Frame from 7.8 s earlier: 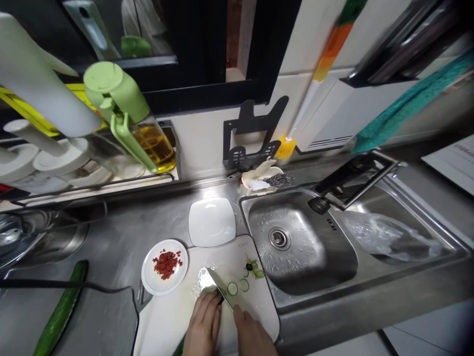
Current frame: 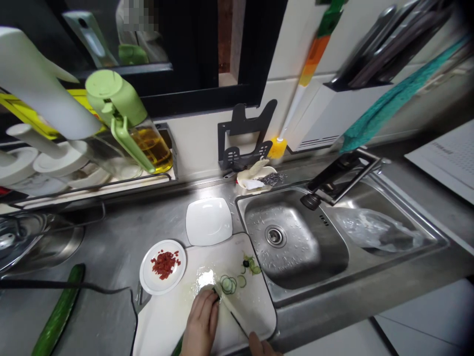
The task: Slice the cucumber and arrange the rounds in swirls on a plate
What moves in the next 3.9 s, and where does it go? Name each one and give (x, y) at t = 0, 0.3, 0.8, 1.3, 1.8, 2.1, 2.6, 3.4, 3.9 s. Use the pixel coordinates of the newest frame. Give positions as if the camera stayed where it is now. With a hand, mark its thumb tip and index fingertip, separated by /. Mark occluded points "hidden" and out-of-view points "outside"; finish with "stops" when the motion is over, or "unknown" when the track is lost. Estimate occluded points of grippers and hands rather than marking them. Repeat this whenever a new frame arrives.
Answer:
kitchen knife: hidden hidden hidden (222, 296) (225, 293) (227, 298) (228, 300) (237, 308) (245, 300)
cucumber with a cut end: (193, 324) (193, 323) (193, 322) (194, 321) (198, 315) (197, 325) (134, 335) (136, 330) (132, 346)
left hand: (215, 305)/(218, 294) (215, 305)/(218, 294) (216, 305)/(218, 294) (215, 305)/(219, 295) (213, 313)/(216, 294) (194, 335)/(194, 313) (136, 317)/(126, 312) (148, 309)/(116, 313) (237, 302)/(235, 300)

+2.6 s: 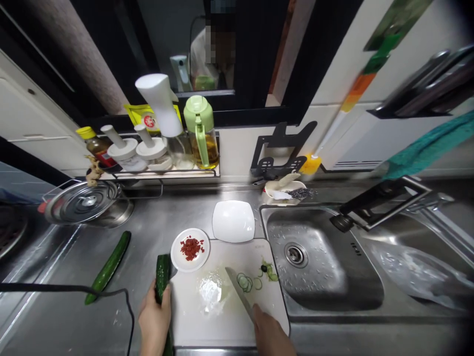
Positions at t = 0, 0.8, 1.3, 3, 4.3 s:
kitchen knife: (243, 298) (252, 306) (260, 302) (251, 319) (237, 307)
left hand: (165, 285)/(156, 279) (174, 282)/(149, 278) (253, 300)/(251, 297) (219, 285)/(219, 279) (219, 287)/(221, 278)
right hand: (264, 325)/(250, 306) (277, 331)/(261, 315) (274, 318)/(261, 309) outside/(261, 327) (259, 353)/(244, 318)

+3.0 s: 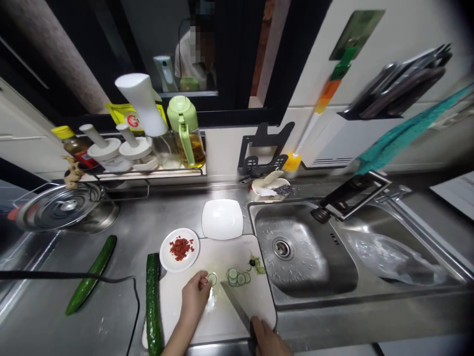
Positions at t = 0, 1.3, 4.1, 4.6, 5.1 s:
kitchen knife: (240, 311) (226, 301) hidden (241, 310) (232, 305)
cucumber slice: (213, 279) (212, 279) (185, 281) stops
cucumber slice: hidden hidden (231, 276) (215, 284) (214, 282)
left hand: (208, 281)/(209, 276) (208, 283)/(211, 274) (228, 276)/(234, 271) (211, 280)/(214, 282) (211, 287)/(214, 279)
right hand: (269, 345)/(249, 317) (248, 341)/(233, 310) unknown

